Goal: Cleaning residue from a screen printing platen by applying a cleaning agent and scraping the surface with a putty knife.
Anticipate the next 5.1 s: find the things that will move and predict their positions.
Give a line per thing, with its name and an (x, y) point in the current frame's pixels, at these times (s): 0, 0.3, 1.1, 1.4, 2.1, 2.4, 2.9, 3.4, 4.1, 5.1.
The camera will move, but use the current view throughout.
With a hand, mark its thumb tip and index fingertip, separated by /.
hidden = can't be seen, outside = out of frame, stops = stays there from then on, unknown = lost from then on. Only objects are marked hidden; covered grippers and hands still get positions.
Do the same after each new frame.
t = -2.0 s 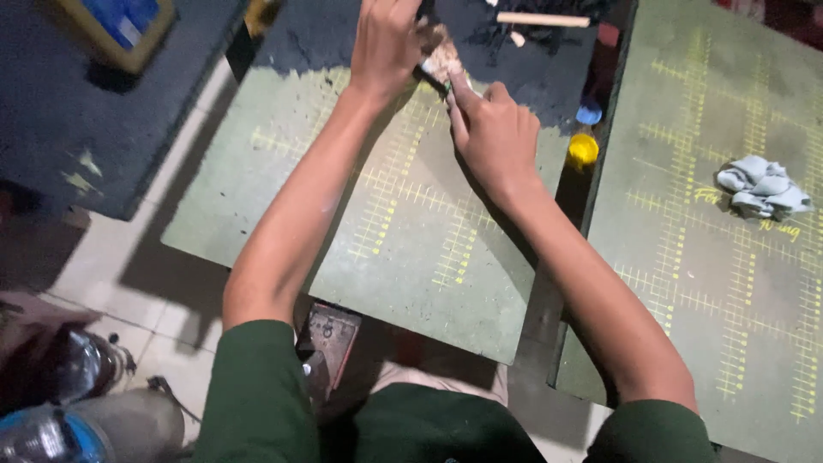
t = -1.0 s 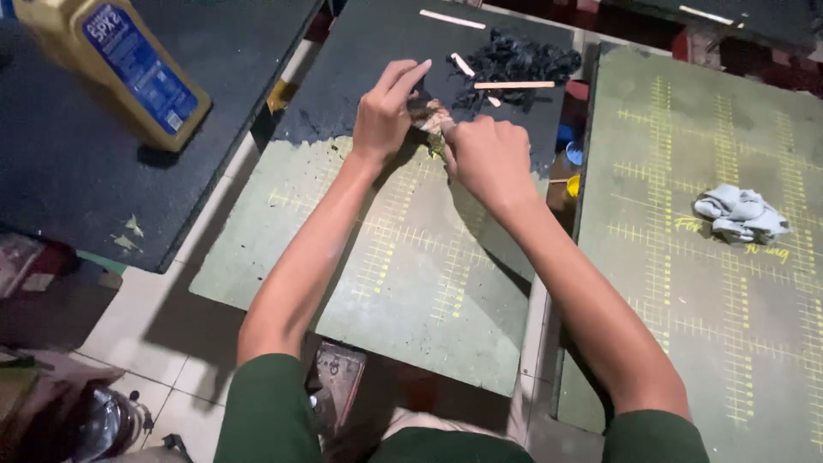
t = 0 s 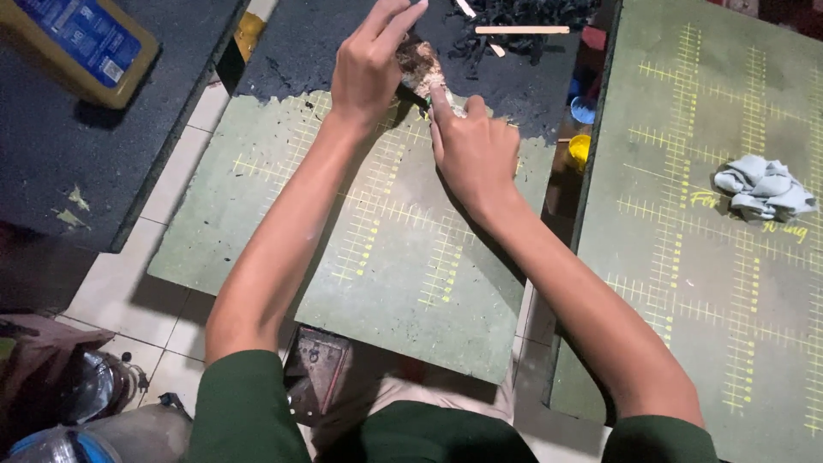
rusty putty knife: (431, 80) (431, 78) (490, 68) (489, 80) (472, 75) (455, 73) (442, 68) (436, 70) (431, 67) (430, 74)
peeled flap of black residue: (406, 46) (400, 20) (383, 18) (404, 6) (409, 20) (402, 11) (406, 13) (401, 10) (394, 3) outside
left hand: (379, 31)/(419, 2) (385, 30)/outside (418, 57)/outside (430, 54)/outside (420, 50)/outside (419, 49)/outside (401, 42)/outside (405, 38)/outside (404, 32)/outside (409, 17)/outside
right hand: (431, 120)/(432, 85) (435, 116)/(435, 86) (506, 94)/(506, 68) (512, 101)/(506, 78) (490, 100)/(484, 81) (477, 99)/(476, 95) (455, 98)/(466, 96) (444, 102)/(443, 78) (433, 102)/(434, 73) (459, 102)/(447, 81)

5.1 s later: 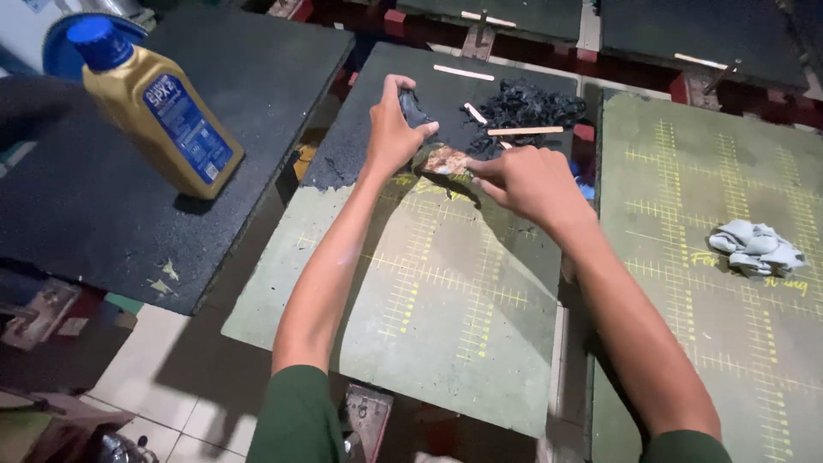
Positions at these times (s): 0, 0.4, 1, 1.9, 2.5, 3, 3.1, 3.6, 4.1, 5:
rusty putty knife: (457, 163) (452, 163) (448, 167) (516, 134) (535, 135) (547, 131) (549, 128) (545, 136) (545, 136) (552, 134)
peeled flap of black residue: (411, 108) (418, 106) (419, 108) (410, 101) (432, 119) (458, 169) (458, 169) (448, 165) (452, 167) (430, 140)
left hand: (438, 124)/(413, 91) (440, 121)/(421, 86) (441, 121)/(421, 86) (430, 118)/(415, 82) (444, 126)/(432, 77) (477, 128)/(470, 79) (457, 131)/(451, 85) (444, 160)/(453, 149) (437, 152)/(439, 155) (436, 119)/(419, 129)
right hand: (482, 183)/(470, 168) (469, 179)/(463, 165) (458, 186)/(455, 175) (541, 150)/(533, 135) (561, 147)/(553, 132) (569, 142)/(568, 125) (573, 140)/(571, 124) (567, 146)/(560, 133) (568, 147)/(562, 134) (577, 144)/(570, 134)

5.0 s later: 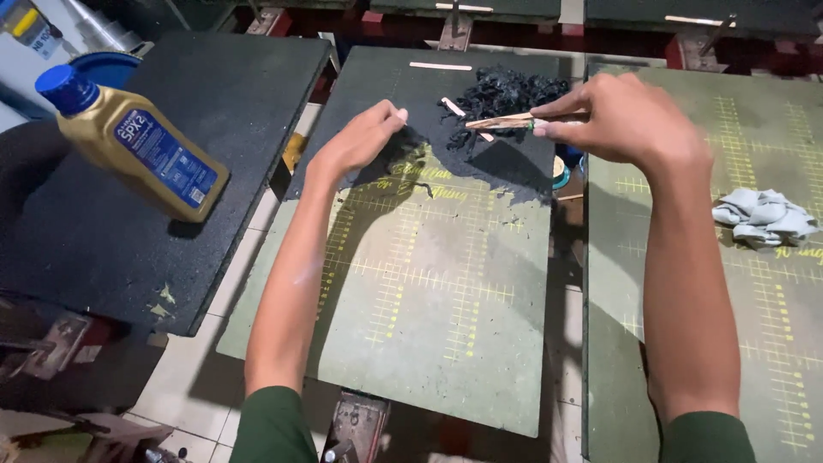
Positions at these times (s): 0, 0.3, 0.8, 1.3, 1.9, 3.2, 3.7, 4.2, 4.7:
rusty putty knife: (516, 122) (517, 122) (520, 120) (508, 140) (540, 108) (510, 91) (577, 51) (600, 23) (546, 50)
peeled flap of black residue: (400, 141) (403, 137) (406, 169) (393, 153) (377, 148) hidden hidden hidden hidden
left hand: (404, 120)/(390, 131) (397, 139)/(390, 135) (393, 161)/(392, 160) (421, 164)/(408, 147) (388, 146)/(388, 134) (440, 113)/(432, 109) (501, 87)/(500, 84) (480, 118)/(492, 97) (433, 91)/(412, 71)
right hand: (541, 130)/(536, 120) (540, 131)/(534, 121) (547, 128)/(542, 118) (524, 146)/(519, 133) (564, 117)/(564, 104) (525, 106)/(521, 109) (602, 48)/(580, 71) (624, 15)/(606, 46) (573, 54)/(552, 64)

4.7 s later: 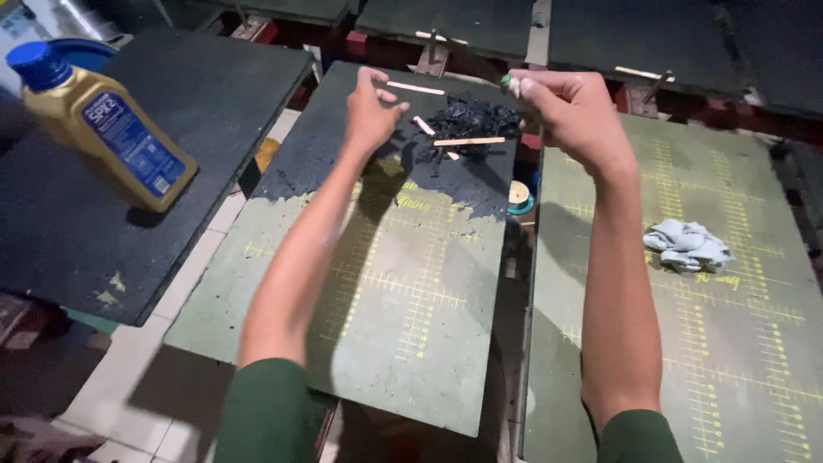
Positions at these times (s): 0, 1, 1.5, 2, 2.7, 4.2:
rusty putty knife: (499, 78) (492, 96) (511, 95) (512, 88) (403, 125) (382, 187)
small curled black residue scrap: hidden (423, 213) (440, 131) hidden hidden hidden
left hand: (404, 107)/(386, 87) (424, 206)/(415, 212) (446, 130)/(444, 136) (435, 119)/(425, 121) (320, 156)/(323, 154) (330, 176)/(331, 173)
right hand: (521, 84)/(504, 91) (522, 98)/(523, 41) (536, 99)/(537, 57) (539, 80)/(534, 62) (436, 189)/(431, 125) (400, 199)/(409, 195)

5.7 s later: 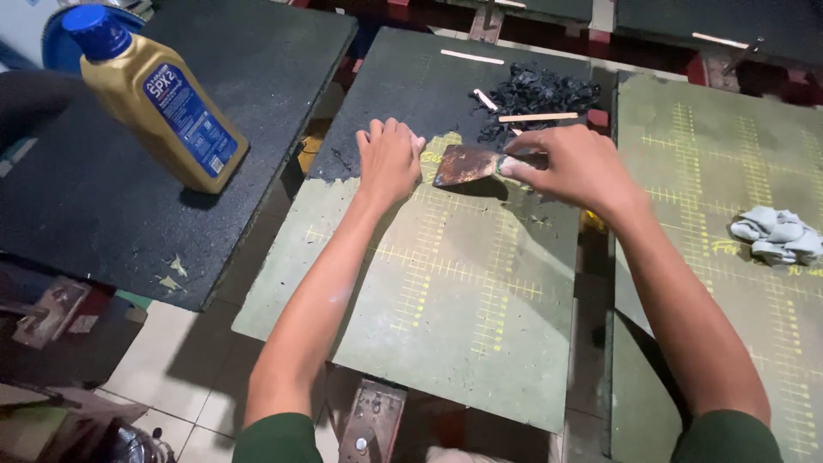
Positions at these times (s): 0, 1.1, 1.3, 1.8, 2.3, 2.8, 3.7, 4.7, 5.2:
left hand: (420, 142)/(407, 150) (432, 146)/(420, 144) (428, 144)/(419, 144) (424, 140)/(415, 142) (418, 136)/(408, 143) (415, 134)/(409, 143) (431, 133)/(414, 140) (401, 112)/(412, 136) (400, 157)/(431, 145)
right hand: (505, 171)/(508, 154) (510, 177)/(509, 159) (511, 182)/(509, 162) (509, 184)/(508, 165) (512, 182)/(512, 165) (517, 181)/(517, 164) stops

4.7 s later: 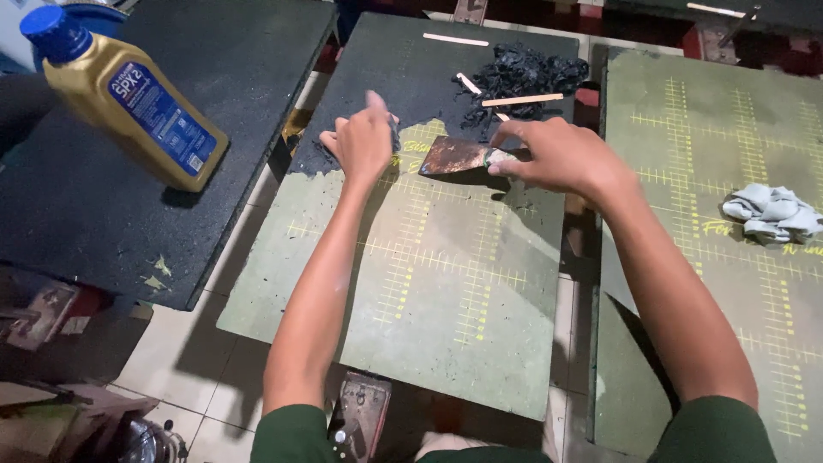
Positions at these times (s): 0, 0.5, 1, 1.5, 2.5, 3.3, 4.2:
left hand: (378, 100)/(393, 125) (382, 147)/(412, 133) (392, 127)/(395, 131) (371, 130)/(390, 138) (398, 139)/(387, 136) (397, 155)/(383, 153) (400, 146)/(388, 105)

